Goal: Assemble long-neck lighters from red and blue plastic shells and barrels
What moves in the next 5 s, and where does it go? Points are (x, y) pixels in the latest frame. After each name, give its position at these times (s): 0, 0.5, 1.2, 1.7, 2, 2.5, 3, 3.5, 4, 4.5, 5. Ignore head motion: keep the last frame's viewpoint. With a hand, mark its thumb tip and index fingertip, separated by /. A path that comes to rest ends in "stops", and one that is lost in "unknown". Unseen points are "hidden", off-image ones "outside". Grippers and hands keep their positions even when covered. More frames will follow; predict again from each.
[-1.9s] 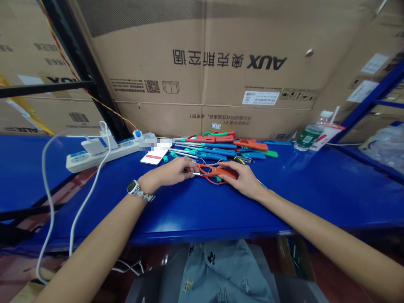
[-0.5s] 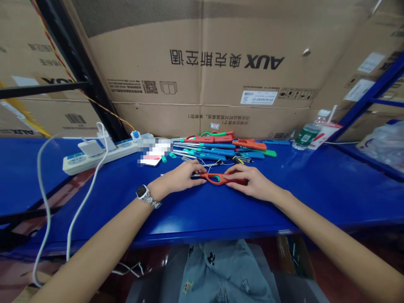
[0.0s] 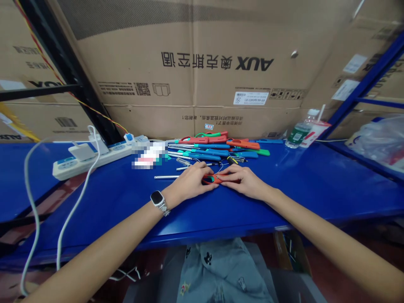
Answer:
red long-neck lighter: (211, 179) (210, 179) (208, 179) (204, 179) (202, 177) (205, 156) (203, 148) (203, 160) stops
left hand: (217, 187)/(214, 177) (210, 185)/(208, 178) (208, 184)/(208, 177) (206, 185)/(206, 177) (205, 184)/(206, 164) (210, 156)/(204, 166) (212, 152)/(208, 162) (205, 164)/(203, 167) (206, 165)/(202, 170) (205, 165)/(203, 170) (204, 166)/(200, 167)
right hand: (221, 183)/(213, 180) (218, 183)/(214, 177) (220, 183)/(218, 178) (210, 187)/(207, 179) (208, 184)/(207, 177) (210, 171)/(211, 168) (209, 161)/(214, 170) (215, 140)/(214, 149) (211, 148)/(212, 158) (213, 146)/(213, 158) (211, 149)/(211, 160)

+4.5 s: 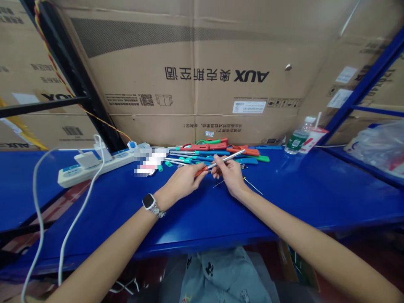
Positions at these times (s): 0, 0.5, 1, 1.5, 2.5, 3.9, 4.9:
red long-neck lighter: (203, 170) (205, 169) (173, 158) (169, 160) (189, 174) stops
left hand: (206, 172)/(204, 176) (205, 172)/(201, 173) (174, 164)/(172, 169) (168, 164)/(165, 171) (189, 176)/(186, 181) (189, 178)/(186, 183) (187, 176)/(187, 178)
right hand: (214, 154)/(214, 165) (211, 157)/(211, 167) (201, 167)/(201, 169) (181, 160)/(182, 159) (220, 157)/(218, 161) (219, 157)/(221, 166) (220, 158)/(222, 158)

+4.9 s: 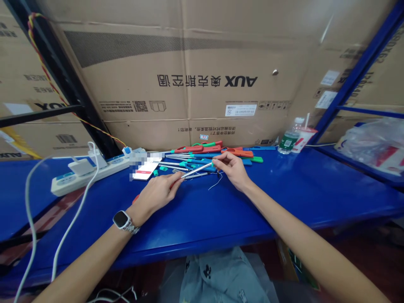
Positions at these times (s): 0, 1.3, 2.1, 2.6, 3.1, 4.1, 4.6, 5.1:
red long-neck lighter: (183, 177) (190, 176) (189, 178) (191, 178) (191, 179) (195, 180) (201, 168) (212, 164)
small green collar: (213, 162) (210, 169) (198, 171) (200, 172) (199, 172) (194, 177) (213, 156) (204, 155)
left hand: (182, 179)/(182, 182) (188, 180)/(188, 176) (196, 177)/(194, 182) (197, 179)/(193, 186) (197, 179)/(192, 187) (197, 184)/(200, 173) (199, 180)/(192, 191) (171, 177)/(170, 192)
right hand: (212, 160)/(215, 161) (200, 169)/(200, 171) (204, 162)/(206, 169) (205, 162)/(207, 169) (205, 162)/(208, 170) (192, 176)/(197, 176) (201, 167)/(201, 171) (213, 172)/(207, 168)

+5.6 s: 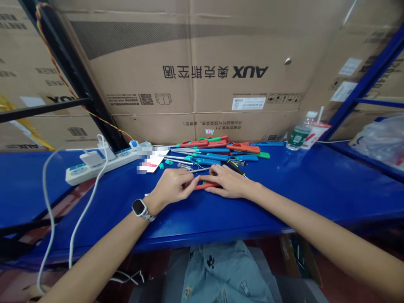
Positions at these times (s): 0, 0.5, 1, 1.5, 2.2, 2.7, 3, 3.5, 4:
red long-neck lighter: (202, 185) (213, 181) (202, 183) (202, 183) (202, 183) (202, 183) (202, 183) (211, 181) (201, 182)
small green collar: (201, 163) (194, 176) (187, 188) (187, 188) (187, 188) (187, 188) hidden hidden hidden
black and yellow screwdriver: (237, 170) (238, 169) (226, 153) (200, 154) (227, 145) (227, 144) (226, 144) (236, 146) (226, 151)
left hand: (197, 177)/(184, 190) (215, 173)/(201, 183) (194, 152)/(185, 167) (193, 154)/(186, 168) (206, 167)/(204, 170) (204, 169)/(205, 171) (208, 169)/(207, 172) (222, 183)/(219, 179) (207, 186)/(205, 182)
right hand: (205, 190)/(197, 179) (236, 172)/(239, 168) (217, 152)/(225, 154) (196, 157)/(201, 158) (216, 142)/(219, 148) (215, 145)/(217, 150) (213, 146)/(219, 148) (222, 147)/(228, 148) (214, 153)/(220, 152)

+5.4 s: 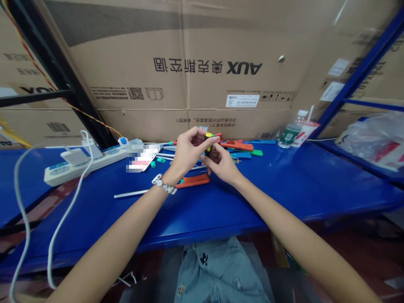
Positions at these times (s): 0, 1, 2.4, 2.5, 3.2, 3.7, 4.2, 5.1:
red long-neck lighter: (188, 182) (188, 182) (188, 182) (188, 182) (195, 180) stops
left hand: (221, 137)/(211, 140) (226, 139)/(217, 139) (218, 135)/(214, 136) (221, 137)/(211, 137) (206, 178)/(205, 175) (208, 182)/(208, 178) stops
right hand: (200, 157)/(203, 151) (199, 156)/(213, 156) (199, 159)/(211, 160) (197, 160)/(211, 159) (195, 158)/(204, 155) (197, 159)/(208, 158) (200, 158)/(208, 157) (204, 156)/(204, 156)

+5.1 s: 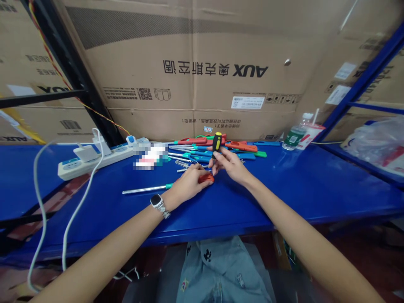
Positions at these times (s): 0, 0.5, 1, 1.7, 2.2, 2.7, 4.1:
red long-neck lighter: (201, 179) (202, 179) (202, 179) (202, 180) (194, 183) (208, 158) hidden
black and yellow screwdriver: (216, 147) (218, 149) (217, 152) (223, 144) (225, 177) stops
left hand: (212, 181)/(213, 179) (213, 181)/(212, 179) (213, 182)/(211, 181) (213, 182)/(212, 176) (196, 188)/(195, 181) (207, 163)/(210, 156) (255, 144)/(256, 141)
right hand: (210, 155)/(209, 155) (208, 153)/(212, 153) (203, 158)/(214, 157) (213, 149)/(221, 154) (223, 182)/(231, 180) (212, 167)/(211, 161) (267, 146)/(262, 140)

